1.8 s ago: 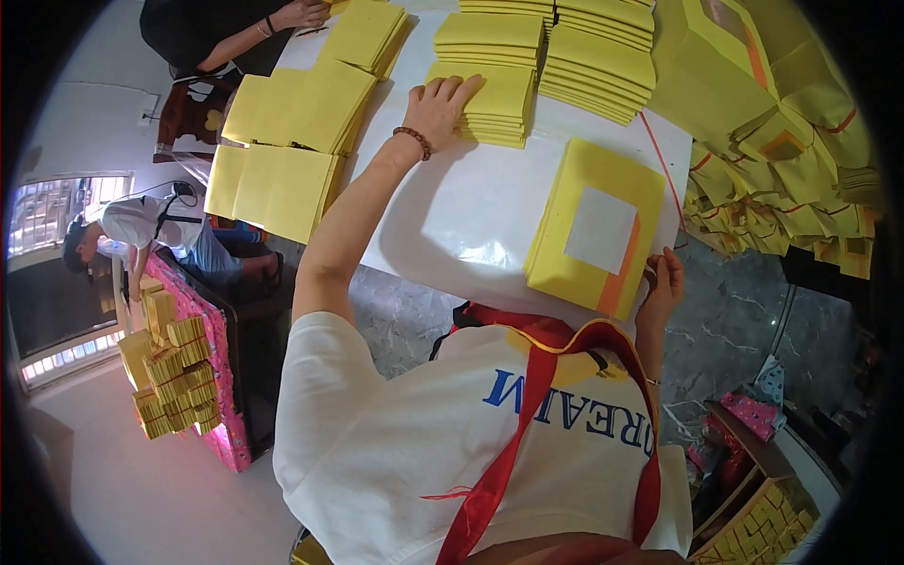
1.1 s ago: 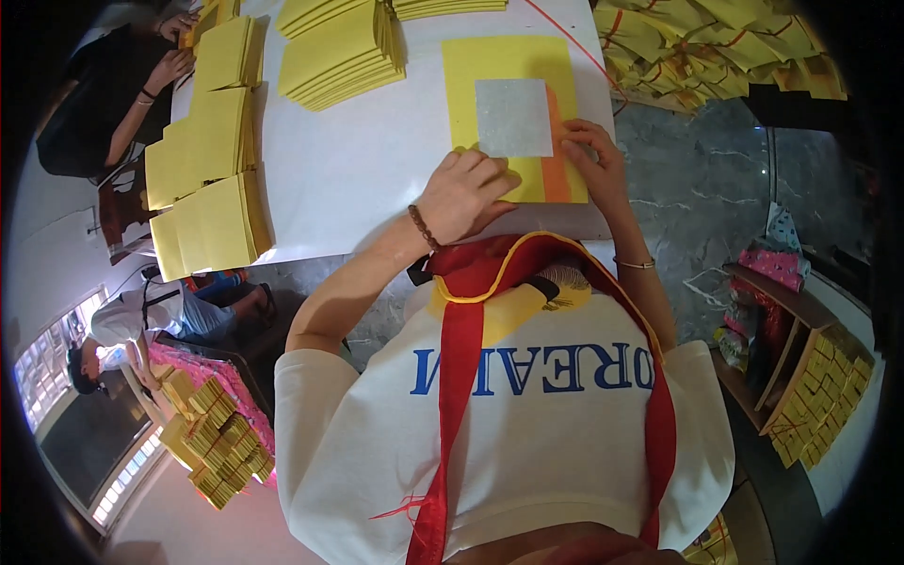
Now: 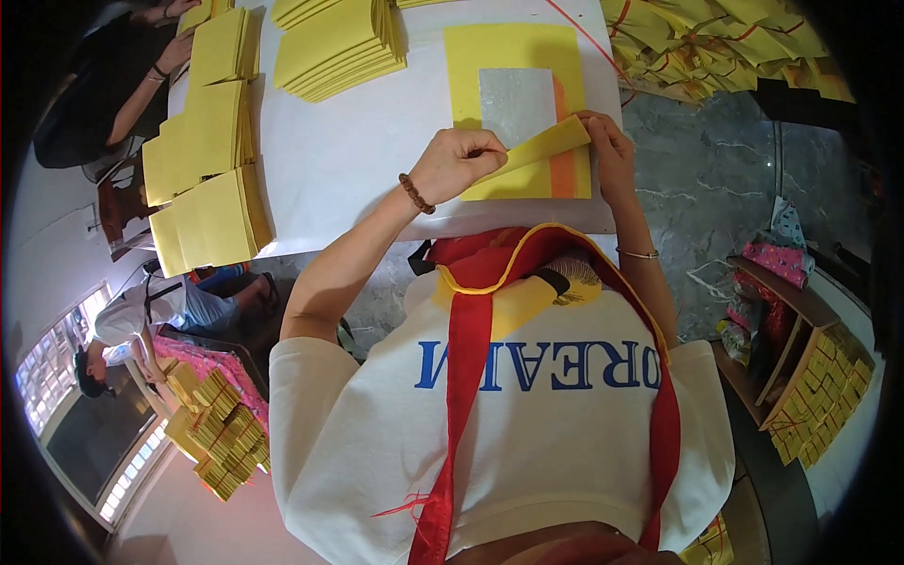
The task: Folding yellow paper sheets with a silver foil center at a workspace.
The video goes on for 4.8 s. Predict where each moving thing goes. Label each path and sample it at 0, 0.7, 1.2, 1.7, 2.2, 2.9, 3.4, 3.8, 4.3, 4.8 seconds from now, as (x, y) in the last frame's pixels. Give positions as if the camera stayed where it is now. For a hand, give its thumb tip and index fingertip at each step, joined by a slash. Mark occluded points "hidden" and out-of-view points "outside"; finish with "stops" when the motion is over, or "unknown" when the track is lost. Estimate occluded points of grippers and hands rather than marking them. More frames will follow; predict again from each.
yellow foil paper packet: (518, 113) (522, 112) (519, 150) (516, 112) (515, 112) (518, 117) (513, 117) (522, 112) (349, 11) (339, 29)
left hand: (499, 158)/(499, 160) (472, 146)/(485, 117) (466, 176)/(476, 158) (470, 127)/(467, 127) (466, 120)/(456, 109) (529, 146)/(524, 93) (475, 150)/(480, 109) (513, 148)/(525, 114) (326, 44)/(335, 3) (341, 64)/(337, 39)
right hand: (591, 121)/(575, 119) (570, 140)/(574, 118) (566, 194)/(562, 168) (562, 136)/(569, 105) (561, 129)/(565, 105) (533, 132)/(542, 86) (494, 150)/(499, 98) (562, 105)/(569, 58) (631, 59)/(615, 33) (364, 14)/(390, 7)

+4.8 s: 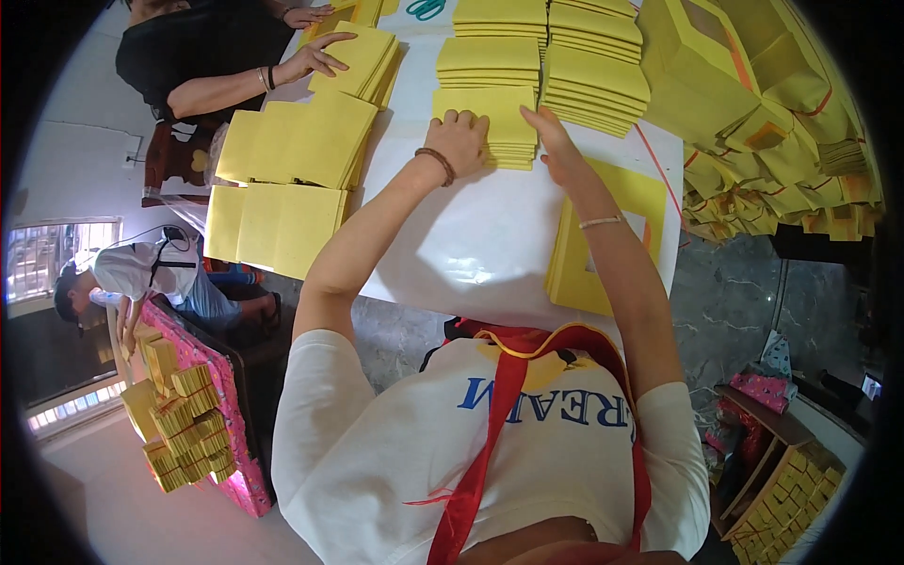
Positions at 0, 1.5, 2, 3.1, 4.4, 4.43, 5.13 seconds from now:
stack of folded yellow papers: (490, 130) (458, 171) (523, 153) (520, 175) (497, 171) (498, 169) (480, 126)
left hand: (475, 140)/(478, 116) (445, 204)/(430, 169) (441, 149)/(448, 119) (475, 149)/(451, 130) (438, 150)/(427, 143) (434, 153)/(424, 146) (445, 127)/(437, 126)
right hand: (523, 111)/(533, 109) (494, 180)/(498, 123) (549, 164)/(520, 158) (549, 182)/(518, 175) (536, 177)/(514, 173) (532, 176)/(514, 172) (522, 102)/(506, 110)

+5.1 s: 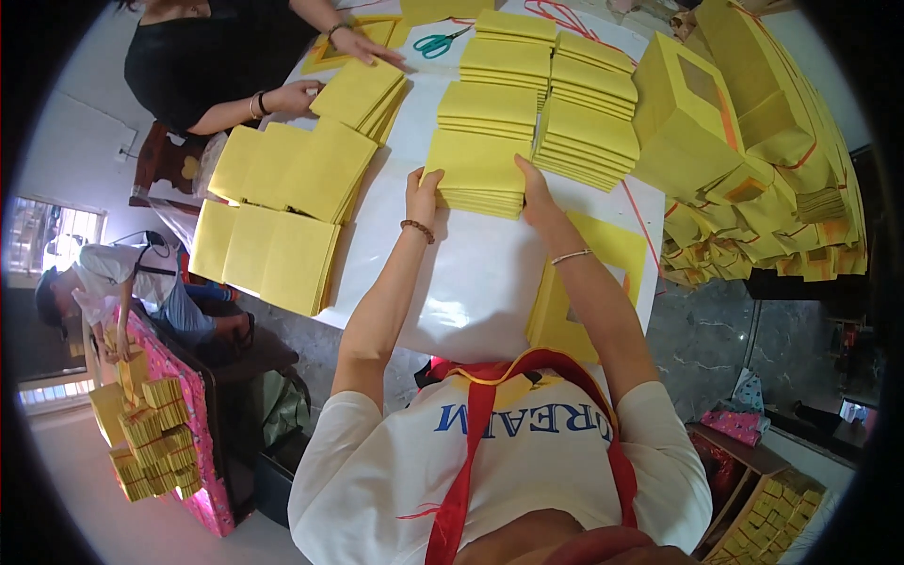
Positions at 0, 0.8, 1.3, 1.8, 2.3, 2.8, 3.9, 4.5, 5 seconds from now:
stack of folded yellow papers: (477, 172) (492, 149) (484, 150) (485, 151) (496, 127) (496, 127) (491, 136) stops
stack of folded yellow papers: (586, 144) (586, 144) (591, 134) (589, 117) (594, 99) (593, 98) (594, 110) stops
left hand: (443, 169)/(434, 167) (450, 145)/(440, 133) (446, 147)/(437, 135) (450, 149)/(441, 138) (461, 127)/(450, 117) (462, 123)/(452, 118) (496, 240)/(503, 240) (547, 276)/(538, 262) (546, 293)/(527, 260)
right hand: (519, 152)/(502, 158) (538, 147)/(527, 148) (614, 131)/(582, 129) (616, 125)/(581, 124) (618, 103)/(585, 105) (597, 101)/(581, 108) (674, 240)/(666, 226) (633, 300)/(624, 283) (617, 304)/(616, 282)

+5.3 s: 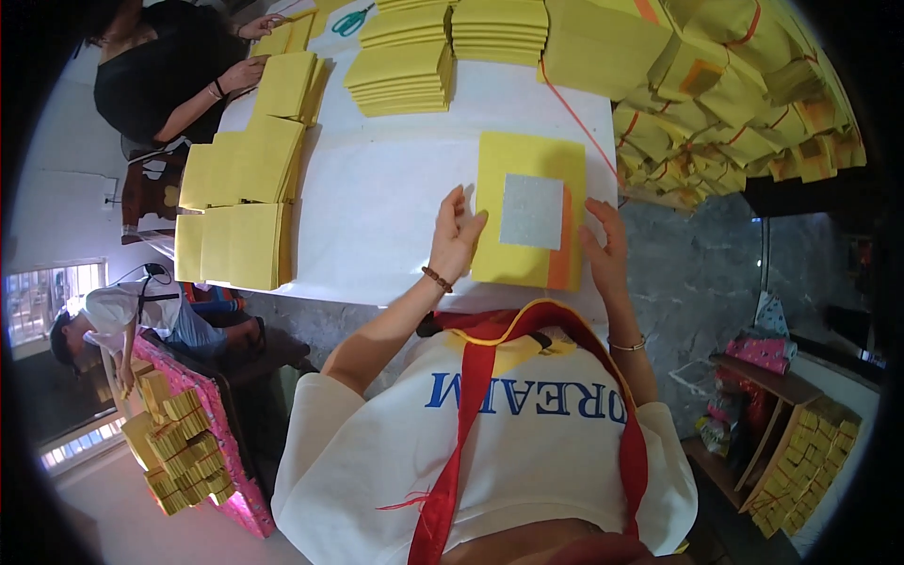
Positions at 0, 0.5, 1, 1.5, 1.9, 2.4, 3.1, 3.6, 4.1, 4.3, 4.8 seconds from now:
yellow foil paper packet: hidden (534, 203) (536, 205) (535, 206) (533, 206) (534, 207) (539, 221) (532, 208) (533, 238) (538, 250) (529, 266)
left hand: (481, 218)/(464, 191) (520, 279)/(533, 254) (523, 250)/(521, 246) (517, 246)/(514, 245) (516, 240)/(513, 237) (488, 218)/(500, 205) (490, 225)/(485, 225) (494, 203)/(485, 211) (497, 224)/(493, 204) (505, 250)/(510, 239) (491, 263)/(493, 269)
right hand: (583, 227)/(594, 201) (579, 238)/(574, 227) (593, 230)/(575, 221) (593, 228)/(576, 219) (575, 241)/(572, 227) (576, 231)/(581, 218) (567, 252)/(570, 233) (571, 224)/(580, 202) (574, 257)/(603, 219) (569, 266)/(584, 232) (568, 277)/(572, 251)

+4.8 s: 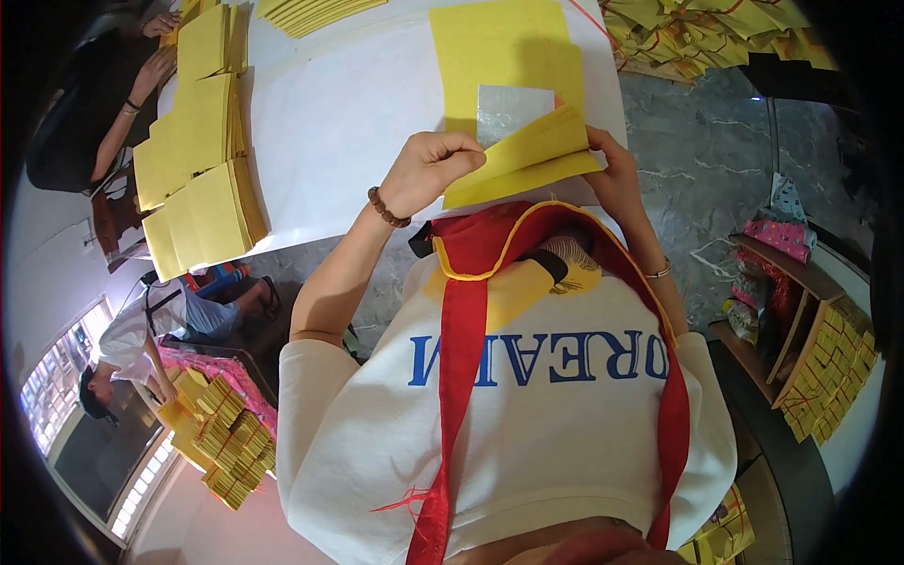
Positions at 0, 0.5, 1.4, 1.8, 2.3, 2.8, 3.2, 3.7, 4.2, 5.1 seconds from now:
yellow foil paper packet: (523, 153) (522, 154) (518, 120) (509, 79) (496, 67) (498, 70) (504, 65) (496, 52) (482, 51) outside
left hand: (474, 157)/(479, 164) (470, 150)/(477, 158) (444, 158)/(464, 135) (459, 142)/(460, 135) (457, 124)/(446, 96) (455, 128)/(453, 105) (538, 123)/(543, 83) (533, 143)/(541, 97) (508, 110)/(497, 67) (476, 59)/(488, 32)
right hand: (572, 160)/(571, 129) (572, 158)/(570, 129) (584, 160)/(579, 144) (578, 134)/(577, 117) (571, 118)/(571, 93) (563, 113)/(569, 93) (562, 114)/(567, 94) (505, 123)/(514, 74) (493, 129)/(507, 72) (642, 75)/(640, 54)

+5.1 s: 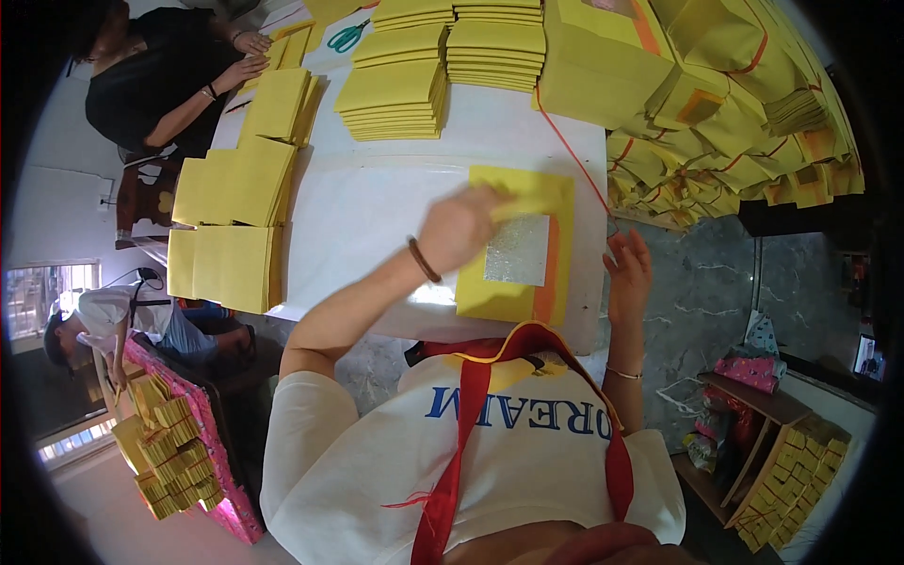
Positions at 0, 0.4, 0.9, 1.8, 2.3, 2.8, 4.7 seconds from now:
yellow foil paper packet: (520, 202) (491, 115) (491, 118) (484, 156) stops
left hand: (495, 225)/(510, 203) (484, 129)/(497, 108) (499, 142)/(501, 120) (493, 303)/(502, 284) (500, 302)/(499, 294) (496, 292)/(494, 290) (477, 266)/(473, 264)
right hand: (624, 248)/(628, 228) (603, 270)/(605, 258) (593, 273)/(593, 260) (569, 273)/(570, 257) (571, 263)/(562, 255) (571, 261)/(562, 254) (557, 285)/(560, 268)

